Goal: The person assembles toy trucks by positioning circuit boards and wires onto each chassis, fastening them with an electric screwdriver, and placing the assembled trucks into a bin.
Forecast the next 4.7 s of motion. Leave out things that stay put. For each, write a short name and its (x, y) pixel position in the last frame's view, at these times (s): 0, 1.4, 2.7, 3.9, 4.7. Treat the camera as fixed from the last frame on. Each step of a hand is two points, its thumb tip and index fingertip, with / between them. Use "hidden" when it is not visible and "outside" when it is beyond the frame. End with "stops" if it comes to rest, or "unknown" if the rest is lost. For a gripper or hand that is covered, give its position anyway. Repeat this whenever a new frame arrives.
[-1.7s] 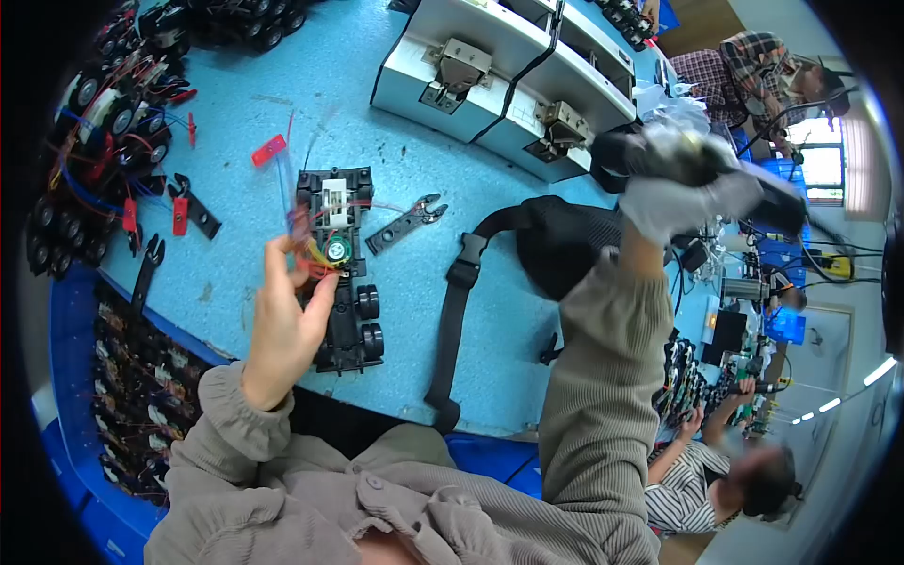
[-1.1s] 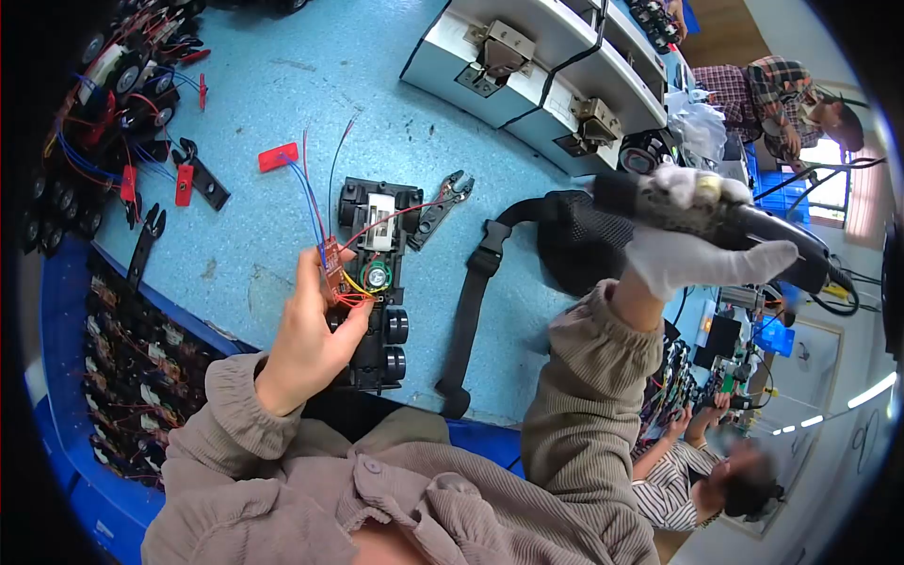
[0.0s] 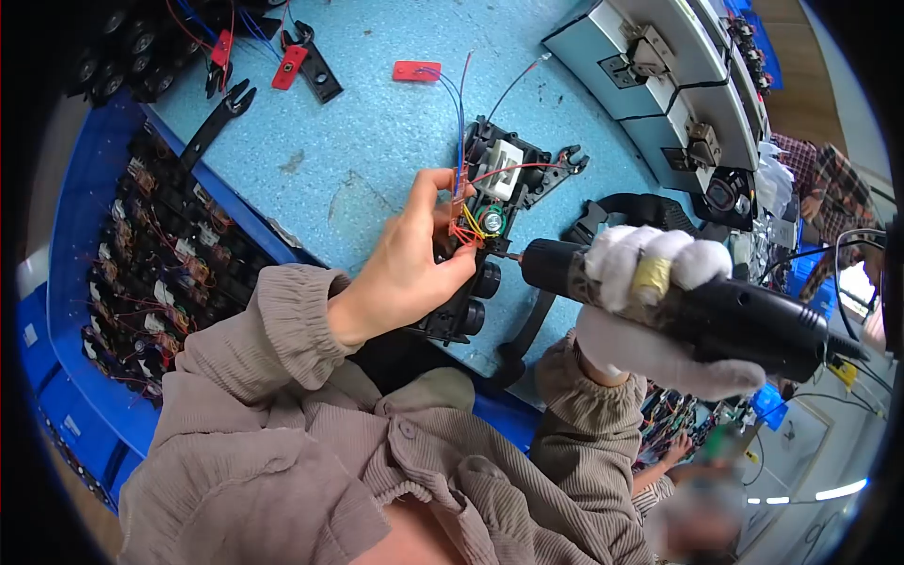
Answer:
black electric screwdriver: (678, 304) (792, 218) (663, 301) (755, 331) (695, 379)
black toy truck chassis with wires: (477, 233) (504, 239) (473, 250) (497, 270) (517, 303)
left hand: (471, 251)/(464, 189) (508, 192)/(521, 180) (501, 195)/(515, 191) (496, 287)/(511, 226) (515, 328)/(526, 279)
right hand: (750, 410)/(693, 278) (837, 240)/(794, 189) (638, 437)/(564, 255) (834, 431)/(813, 350) (746, 463)/(721, 386)

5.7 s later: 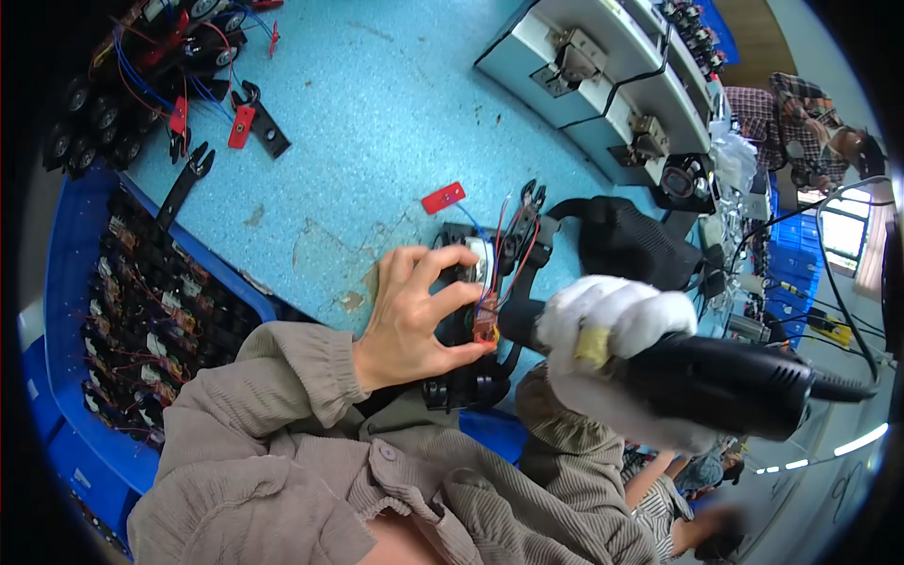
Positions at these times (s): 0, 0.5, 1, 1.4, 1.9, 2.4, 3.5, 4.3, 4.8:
black electric screwdriver: (657, 364) (695, 32) (703, 293) (647, 346) (645, 353) (631, 396) (647, 398) (647, 382) (712, 407)
black toy truck chassis with wires: (469, 315) (446, 278) (446, 289) (449, 291) (443, 292) (430, 309) (119, 391) (168, 444) hidden
left hand: (480, 345)/(477, 299) (449, 315)/(463, 259) (448, 318)/(465, 257) (452, 315)/(469, 256) (451, 315)/(466, 257) (450, 330)/(462, 269) (106, 386)/(84, 371) (167, 431)/(154, 443) (153, 360)/(142, 356)
right hand: (674, 480)/(608, 368) (773, 52)/(675, 3) (803, 379)/(747, 296) (732, 437)/(674, 348) (711, 463)/(635, 332) (672, 502)/(603, 364) (763, 419)/(684, 379) (752, 363)/(689, 338) (746, 372)/(735, 372)

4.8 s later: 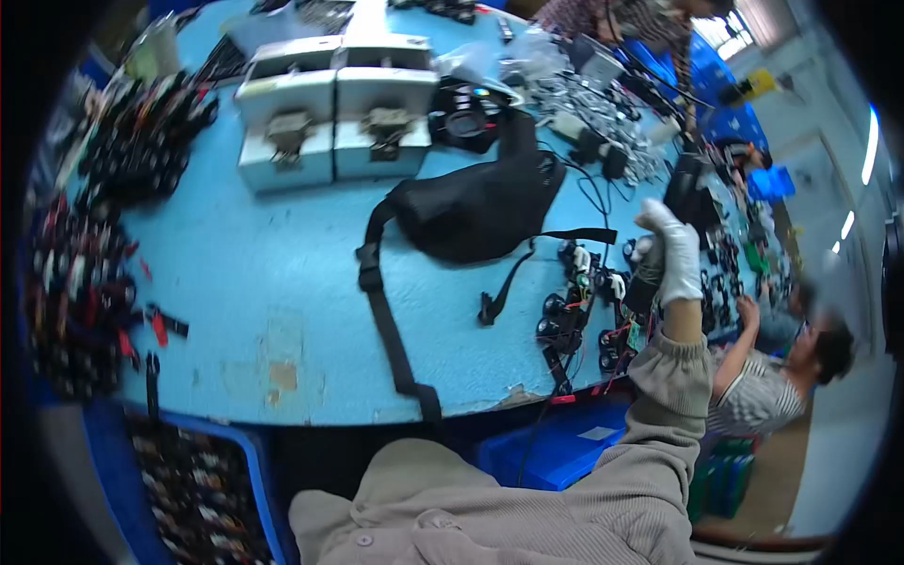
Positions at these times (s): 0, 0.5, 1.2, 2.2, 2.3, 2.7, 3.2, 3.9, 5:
black electric screwdriver: (655, 261) (658, 290) (710, 289) (397, 352) (410, 333) (385, 365) (350, 296) (393, 243) (384, 292)
black toy truck chassis with wires: (569, 311) (569, 311) (569, 311) (317, 317) (336, 329) (360, 346) (339, 334) (312, 368) (307, 361)
left hand: (216, 529)/(208, 531) (247, 530)/(242, 535) (248, 481)/(235, 463) (239, 519)/(267, 415) (232, 522)/(298, 443) (206, 420)/(307, 420) (287, 511)/(324, 531) (254, 260)/(273, 247) (269, 374)/(273, 358)
right hand: (652, 199)/(648, 210) (638, 298)/(643, 303) (691, 295)/(726, 273) (341, 345)/(349, 285) (356, 306)/(359, 253) (337, 358)/(346, 308) (312, 321)/(314, 280) (353, 245)/(365, 198) (367, 329)/(359, 281)

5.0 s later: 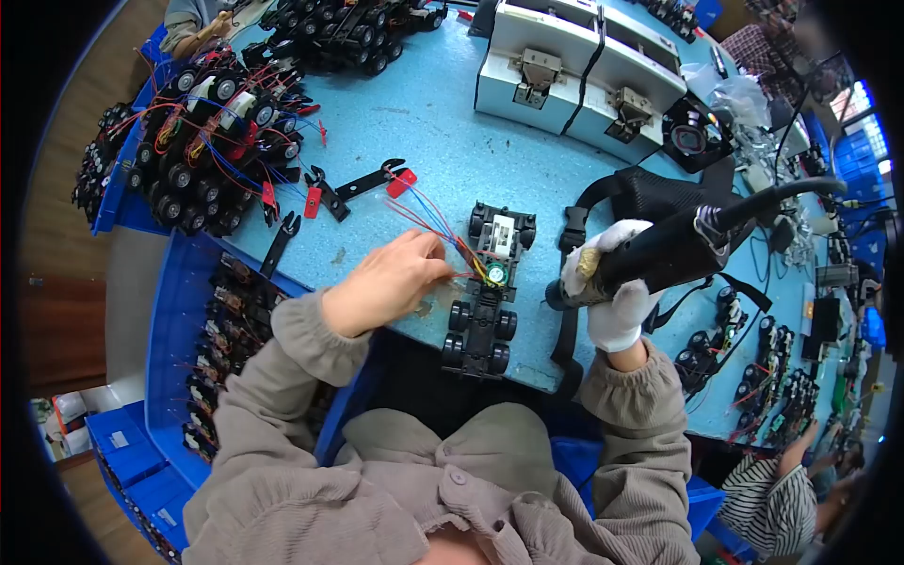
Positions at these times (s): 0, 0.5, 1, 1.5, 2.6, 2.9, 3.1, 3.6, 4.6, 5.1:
black electric screwdriver: (643, 261) (648, 307) (632, 309) (618, 299) (711, 84) (699, 66) (712, 107) (676, 263) (568, 222) (578, 299)
black toy truck chassis with wires: (487, 290) (487, 290) (487, 290) (491, 275) stops
left hand: (437, 285)/(450, 272) (500, 256)/(472, 268) (465, 315)/(473, 299) (475, 298)/(485, 285) (483, 291)/(465, 268) (485, 288)/(468, 262) (483, 285)/(465, 262) (487, 282)/(471, 251) (487, 284)/(471, 249) (488, 280)/(466, 241)
right hand: (628, 288)/(608, 239) (658, 341)/(624, 274) (661, 359)/(624, 275) (612, 353)/(586, 281) (746, 76)/(703, 61) (720, 39)/(694, 47) (744, 100)/(700, 87) (809, 308)/(720, 210) (597, 259)/(528, 201) (550, 383)/(537, 266)

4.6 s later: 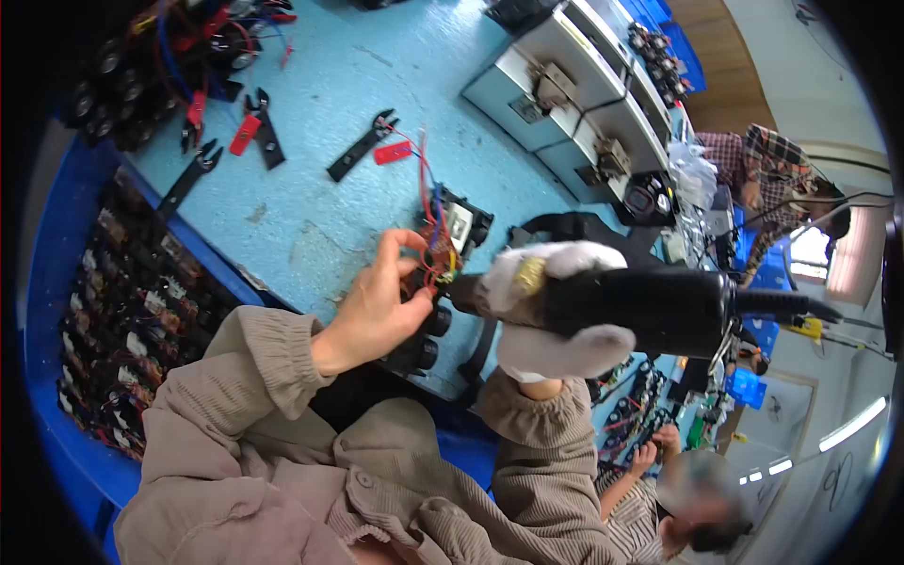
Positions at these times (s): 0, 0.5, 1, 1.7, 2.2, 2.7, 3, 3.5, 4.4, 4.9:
black electric screwdriver: (600, 304) (587, 375) (738, 316) (695, 167) (713, 151) (677, 265) (606, 336) (591, 336) (571, 328) (665, 73)
right hand: (628, 355)/(551, 254) (555, 448)/(548, 328) (772, 371)/(757, 292) (730, 176)/(686, 147) (755, 173)/(703, 134) (731, 291)/(704, 236) (680, 398)/(621, 311) (632, 422)/(582, 287) (575, 404)/(514, 292) (723, 89)/(650, 53)

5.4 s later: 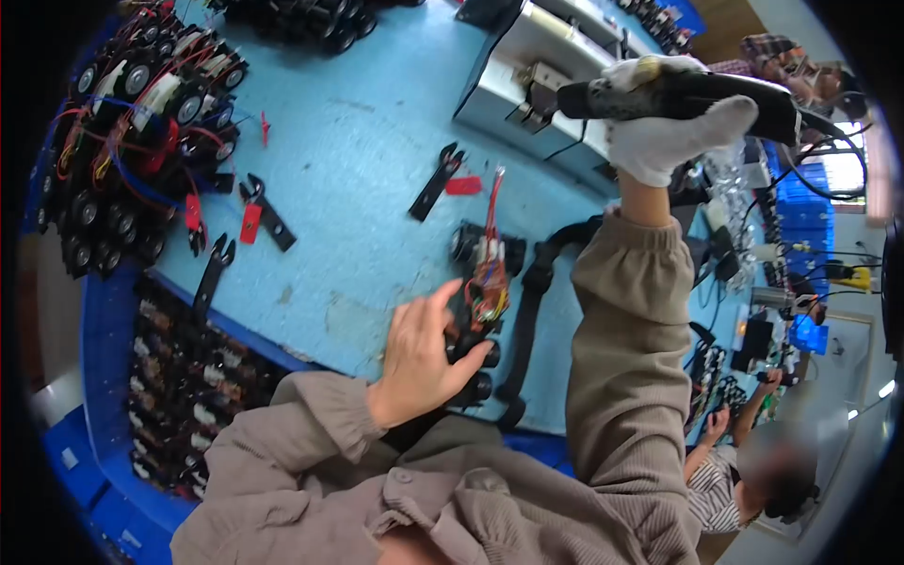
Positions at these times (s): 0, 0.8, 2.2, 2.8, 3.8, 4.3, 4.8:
black electric screwdriver: (678, 102) (723, 319) (723, 370) (714, 410) (633, 371) (641, 350) (598, 355)
black toy truck chassis with wires: (477, 311) (478, 324) (478, 324) (478, 324) (475, 330) stops
left hand: (479, 348)/(459, 282) (480, 315)/(461, 265) (610, 375)/(626, 337) (550, 393)/(553, 379) (502, 285)/(490, 267) (495, 283)/(487, 255) (499, 344)/(495, 288)
right hand: (742, 113)/(662, 72) (805, 348)/(766, 302) (767, 405)/(757, 373) (749, 445)/(730, 409) (694, 336)/(655, 338) (692, 327)/(645, 326) (670, 314)/(621, 318)

